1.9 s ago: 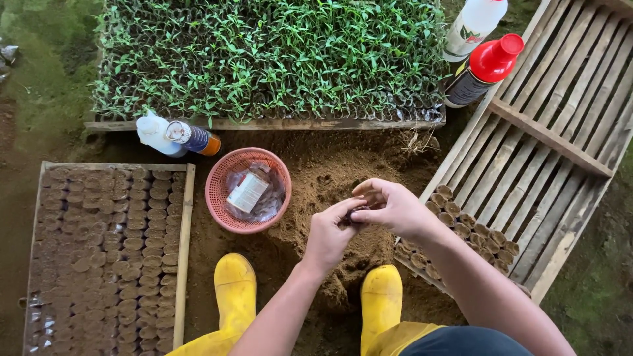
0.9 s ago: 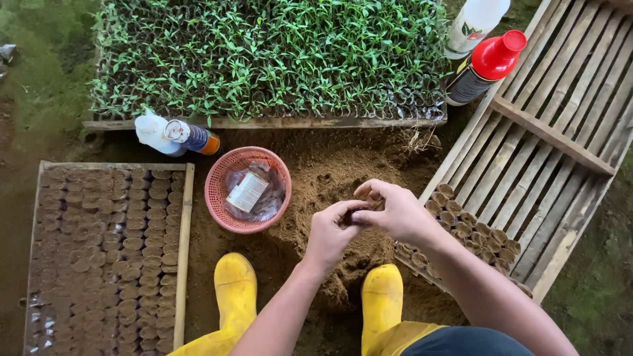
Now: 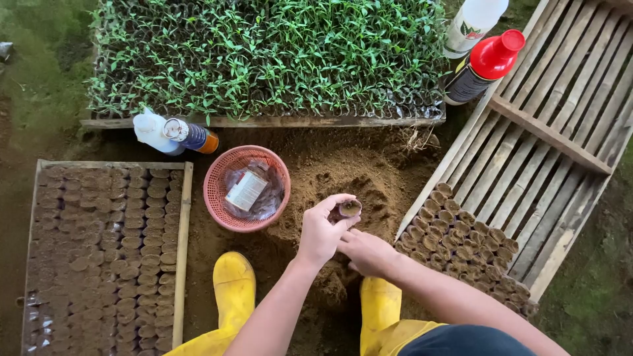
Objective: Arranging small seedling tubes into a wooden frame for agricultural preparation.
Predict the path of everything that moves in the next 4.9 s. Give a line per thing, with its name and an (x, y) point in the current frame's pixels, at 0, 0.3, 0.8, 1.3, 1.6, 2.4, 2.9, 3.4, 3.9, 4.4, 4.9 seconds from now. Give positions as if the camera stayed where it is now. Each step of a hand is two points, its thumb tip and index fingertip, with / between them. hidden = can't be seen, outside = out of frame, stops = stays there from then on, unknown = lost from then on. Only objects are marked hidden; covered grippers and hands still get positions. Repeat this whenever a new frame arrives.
right hand: (351, 267)/(339, 246) (356, 239)/(348, 236) (359, 212)/(345, 212) (353, 207)/(355, 191) (351, 216)/(347, 195) (355, 209)/(355, 189) (356, 212)/(354, 189) (351, 220)/(348, 193) (351, 212)/(348, 195) stops

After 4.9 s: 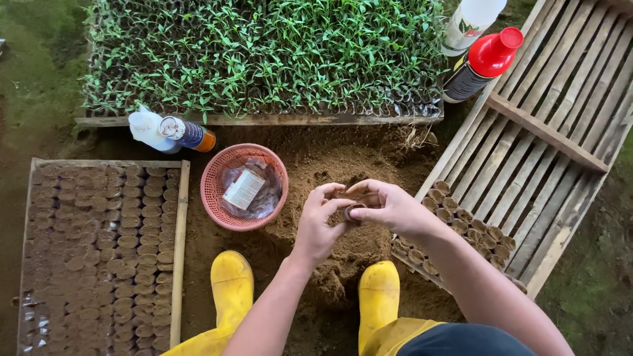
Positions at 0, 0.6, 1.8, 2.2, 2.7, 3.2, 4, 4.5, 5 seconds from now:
small plastic seedling tube with soil: (354, 213) (352, 213) (342, 208) (341, 208) (335, 208) (338, 211) stops
left hand: (360, 220)/(354, 203) (364, 222)/(357, 204) (354, 213)/(348, 194) (351, 217)/(348, 192) (347, 218)/(344, 193) (353, 219)/(352, 194) (347, 213)/(349, 190) (349, 212)/(354, 192) (355, 211)/(358, 194)
right hand: (349, 213)/(344, 191) (346, 210)/(341, 191) (363, 224)/(360, 210) (357, 245)/(355, 240) (356, 211)/(343, 208) (345, 207)/(348, 186) (345, 207)/(345, 187) (344, 210)/(343, 187) (345, 206)/(343, 182)

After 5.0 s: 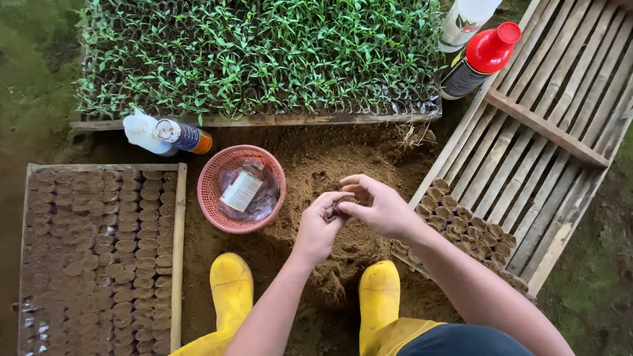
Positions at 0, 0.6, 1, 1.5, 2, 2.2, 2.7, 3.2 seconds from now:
right hand: (342, 207)/(340, 182) (341, 205)/(337, 183) (339, 217)/(338, 182) (347, 203)/(344, 182) (344, 214)/(342, 186) (342, 214)/(341, 186) (367, 203)/(356, 188) (357, 207)/(356, 205)

